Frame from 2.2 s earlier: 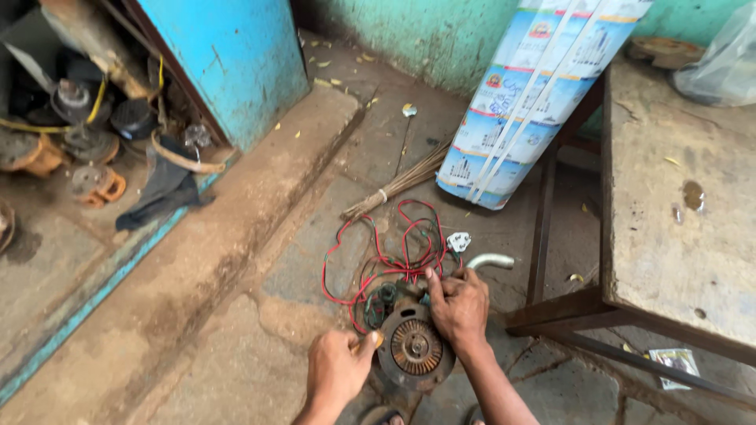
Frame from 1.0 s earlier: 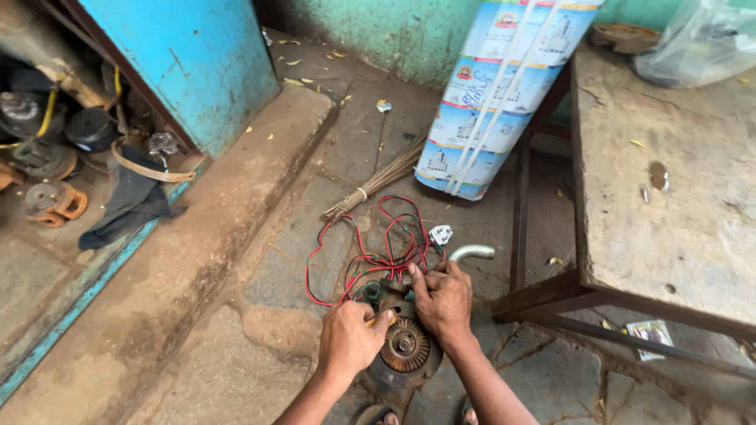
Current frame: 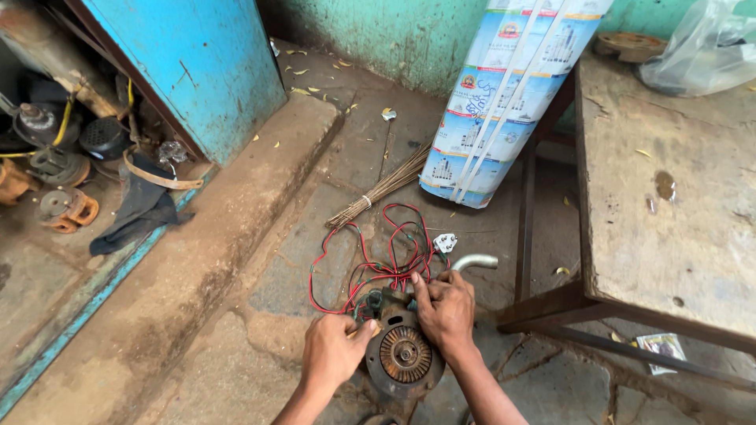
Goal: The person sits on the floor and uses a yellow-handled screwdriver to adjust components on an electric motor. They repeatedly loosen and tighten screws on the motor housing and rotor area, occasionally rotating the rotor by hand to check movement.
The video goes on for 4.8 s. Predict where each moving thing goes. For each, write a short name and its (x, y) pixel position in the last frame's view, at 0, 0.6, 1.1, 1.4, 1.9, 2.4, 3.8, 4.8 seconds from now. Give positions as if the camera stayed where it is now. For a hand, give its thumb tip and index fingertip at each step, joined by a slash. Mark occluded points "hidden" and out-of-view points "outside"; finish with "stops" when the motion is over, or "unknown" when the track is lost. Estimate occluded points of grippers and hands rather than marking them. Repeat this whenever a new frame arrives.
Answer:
yellow-orange hand tool: (371, 332) (373, 331) (346, 377) (373, 415) (377, 379) (371, 366) (361, 386) (364, 363)
left hand: (384, 315)/(360, 336) (384, 322)/(359, 339) (347, 371)/(347, 400) (373, 382)/(375, 412) (373, 364)/(364, 392) (372, 348)/(358, 373) (370, 350)/(354, 381) (375, 339)/(359, 364)

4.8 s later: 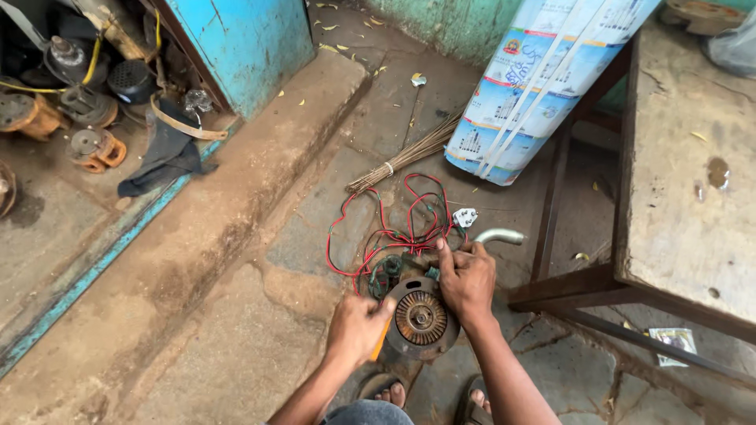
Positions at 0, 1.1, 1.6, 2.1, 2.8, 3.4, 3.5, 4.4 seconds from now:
yellow-orange hand tool: (380, 334) (374, 383) (379, 345) (398, 355) (385, 356) (396, 363) (382, 350) (362, 339)
left hand: (392, 312)/(374, 335) (391, 351)/(367, 366) (378, 338)/(367, 340) (396, 344)/(382, 346) (397, 351)/(389, 351) (398, 350)/(387, 353) (398, 350)/(385, 354) (380, 340)/(368, 334)

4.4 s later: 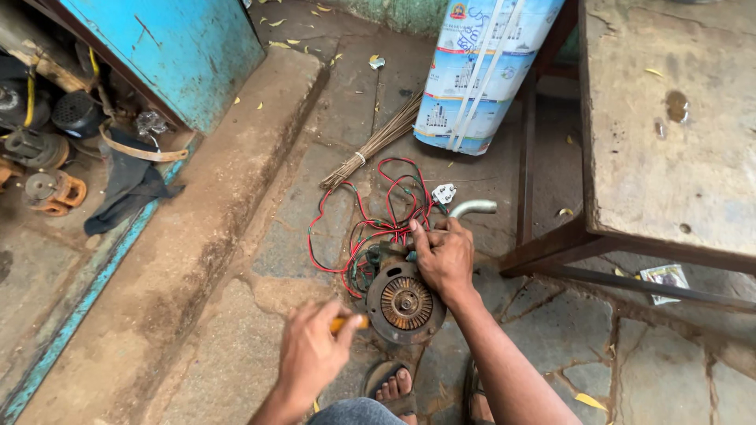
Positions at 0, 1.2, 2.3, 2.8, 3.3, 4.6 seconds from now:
yellow-orange hand tool: (344, 323) (364, 332) (366, 341) (372, 349) (373, 348) (400, 344)
left hand: (361, 321)/(349, 318) (382, 332)/(372, 330) (393, 337)/(381, 337) (406, 339)/(391, 341) (405, 336)/(392, 340) (410, 334)/(391, 347)

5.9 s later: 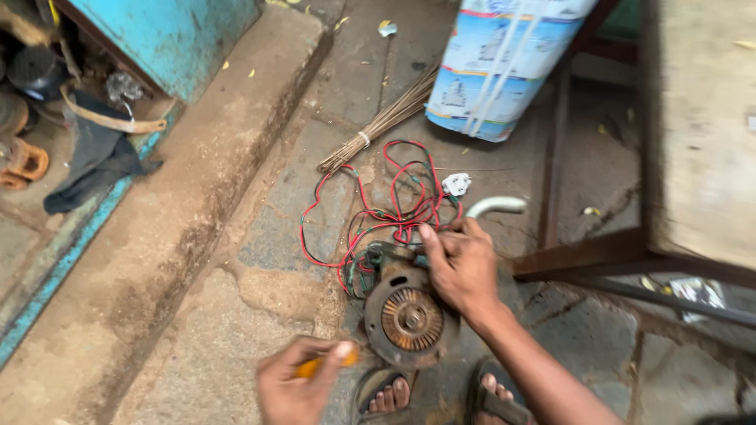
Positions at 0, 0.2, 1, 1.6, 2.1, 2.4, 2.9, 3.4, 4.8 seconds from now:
yellow-orange hand tool: (324, 361) (306, 344) (330, 371) (425, 378) (436, 358) (421, 349) (413, 342) (404, 338) (403, 338)
rusty electric pump motor: (411, 308) (407, 296) (409, 289) (395, 319) (397, 299) (394, 292) (394, 286) stops
left hand: (341, 349)/(337, 348) (305, 334)/(306, 329) (332, 359)/(336, 355) (409, 356)/(413, 342) (383, 269)/(353, 242) (389, 265)/(359, 237) (387, 262)/(360, 235) stops
right hand: (424, 232)/(442, 259) (429, 228)/(440, 251) (447, 222)/(441, 227) (445, 390)/(444, 391) (465, 376)/(453, 353) (450, 384)/(425, 346) (413, 362)/(418, 334) (408, 356)/(411, 335) (404, 356)/(407, 344)

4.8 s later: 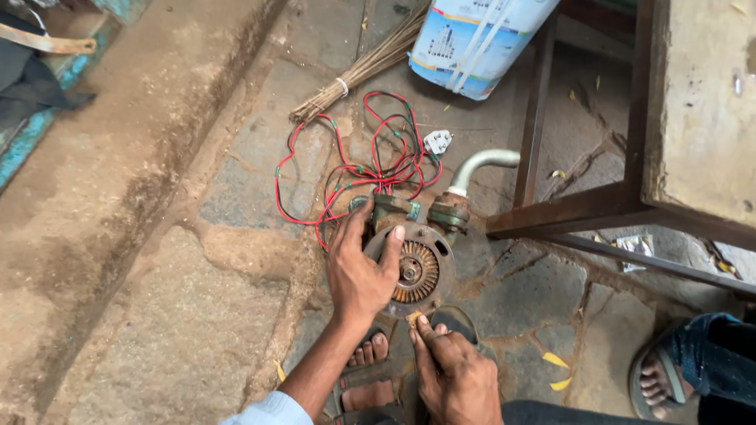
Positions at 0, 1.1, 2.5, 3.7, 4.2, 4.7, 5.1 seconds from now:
yellow-orange hand tool: (416, 322) (426, 323) (475, 347) (462, 330) (441, 354) (453, 348) (453, 343)
rusty electric pump motor: (409, 261) (410, 263) (422, 276) stops
left hand: (398, 236)/(369, 206) (399, 239)/(370, 210) (407, 258)/(382, 229) stops
right hand: (417, 341)/(421, 328) (426, 340)/(430, 327) (466, 342)/(472, 323) (461, 336)/(468, 328) (443, 357)/(447, 344) (436, 355)/(449, 333) (443, 352)/(455, 332)

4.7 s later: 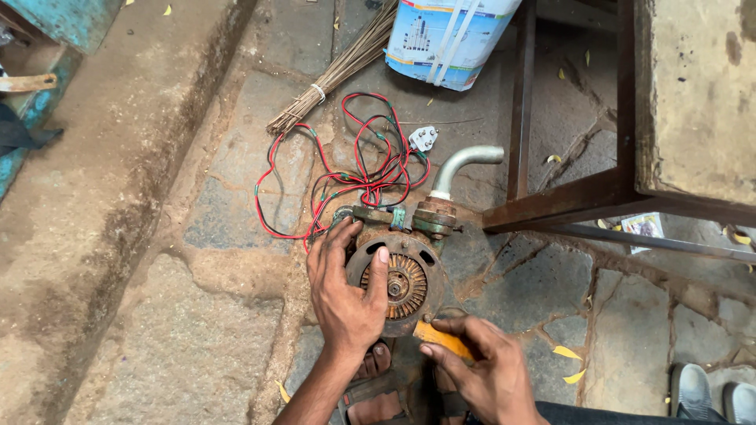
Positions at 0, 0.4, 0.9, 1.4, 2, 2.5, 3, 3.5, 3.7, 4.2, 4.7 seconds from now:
yellow-orange hand tool: (443, 340) (442, 335) (444, 335) (474, 330) (453, 349) (497, 328) (517, 331) (476, 309) (469, 311) (455, 307) (446, 296)
left hand: (381, 253)/(355, 226) (382, 253)/(356, 227) (384, 254)/(358, 226) (383, 254)/(357, 227) (385, 255)/(360, 228) (342, 267)/(355, 235) (397, 297)/(367, 252) (377, 283)/(354, 246) (374, 272)/(355, 253) (370, 277)/(355, 254) (370, 281)/(351, 252)
right hand: (426, 350)/(437, 325) (432, 346)/(443, 324) (435, 345)/(445, 323) (448, 347)/(461, 320) (427, 334)/(435, 320) (492, 339)/(482, 325) (482, 333)/(473, 317) (465, 307)/(470, 281) (457, 305)/(462, 284) (446, 312)/(454, 286) (442, 309)/(446, 281)

